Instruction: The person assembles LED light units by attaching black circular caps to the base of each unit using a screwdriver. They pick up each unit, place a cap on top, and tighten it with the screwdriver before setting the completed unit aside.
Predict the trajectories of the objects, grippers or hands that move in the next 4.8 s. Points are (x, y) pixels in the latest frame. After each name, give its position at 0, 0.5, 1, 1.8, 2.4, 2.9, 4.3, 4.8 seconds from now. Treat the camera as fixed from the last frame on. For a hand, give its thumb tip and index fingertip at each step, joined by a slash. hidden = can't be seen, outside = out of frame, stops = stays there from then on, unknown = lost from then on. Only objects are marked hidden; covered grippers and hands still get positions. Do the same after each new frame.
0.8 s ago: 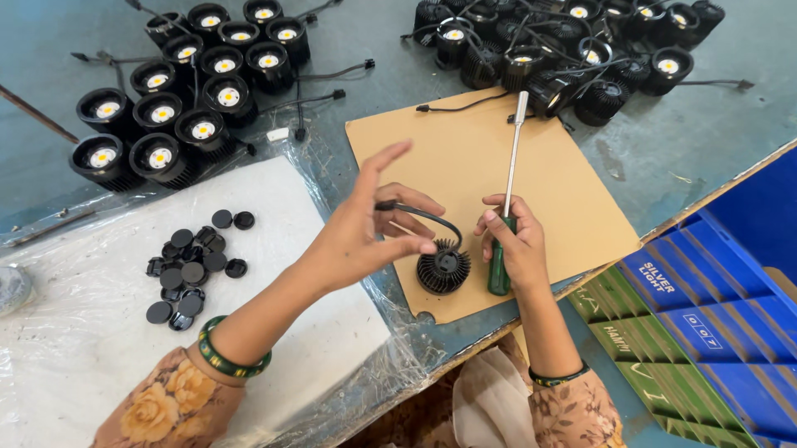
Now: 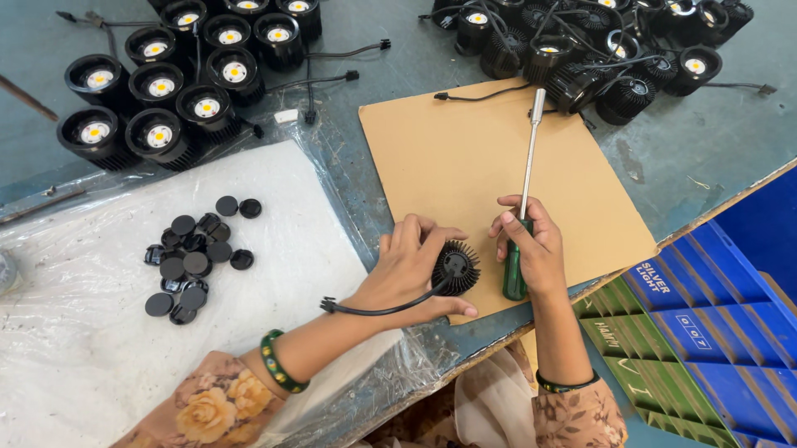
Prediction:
black finned LED unit with cable: (453, 268) (457, 268) (455, 272) (441, 269) (448, 267) (444, 287) stops
green-handled socket screwdriver: (523, 212) (517, 215) (519, 213) (543, 205) (539, 209) (538, 198) (527, 205) (503, 220)
black circular cap: hidden hidden hidden hidden hidden hidden (309, 289) (345, 278)
left hand: (470, 315)/(459, 235) (463, 275)/(458, 238) (462, 249)/(454, 212) (467, 297)/(487, 243) (465, 307)/(483, 241) (372, 239)/(378, 185) (295, 304)/(300, 263) (344, 291)/(354, 268)
right hand: (505, 214)/(501, 202) (501, 218)/(496, 205) (503, 214)/(498, 203) (525, 214)/(523, 198) (521, 215)/(519, 200) (520, 201)/(517, 188) (508, 210)/(506, 196) (480, 261)/(485, 220)

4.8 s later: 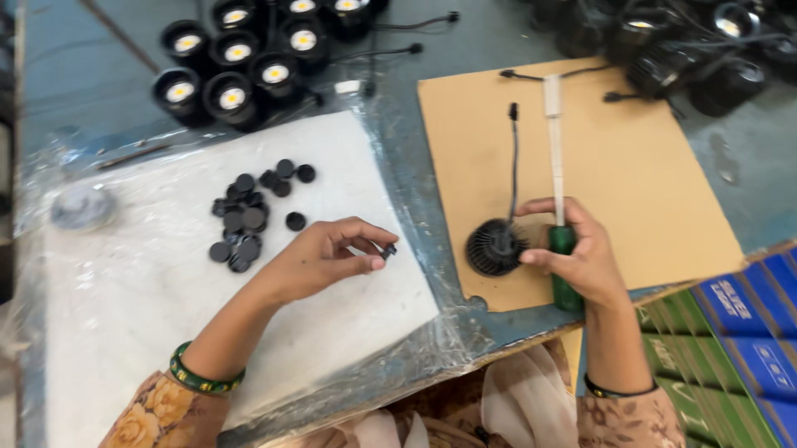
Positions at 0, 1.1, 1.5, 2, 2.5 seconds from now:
black finned LED unit with cable: (494, 248) (494, 248) (494, 248) (494, 248) (497, 286)
green-handled socket screwdriver: (559, 212) (557, 222) (542, 233) (535, 233) (543, 232)
black circular cap: (387, 251) (437, 77) (413, 105) (394, 115) (495, 299)
tan cardboard sheet: (570, 184) (559, 200) (543, 211) (533, 210) (525, 202)
left hand: (385, 264)/(397, 244) (442, 90)/(435, 75) (416, 116)/(410, 100) (397, 127)/(395, 106) (486, 316)/(501, 284)
right hand: (528, 252)/(539, 210) (538, 220)/(532, 214) (526, 239)/(518, 233) (519, 242)/(513, 234) (527, 245)/(521, 235)

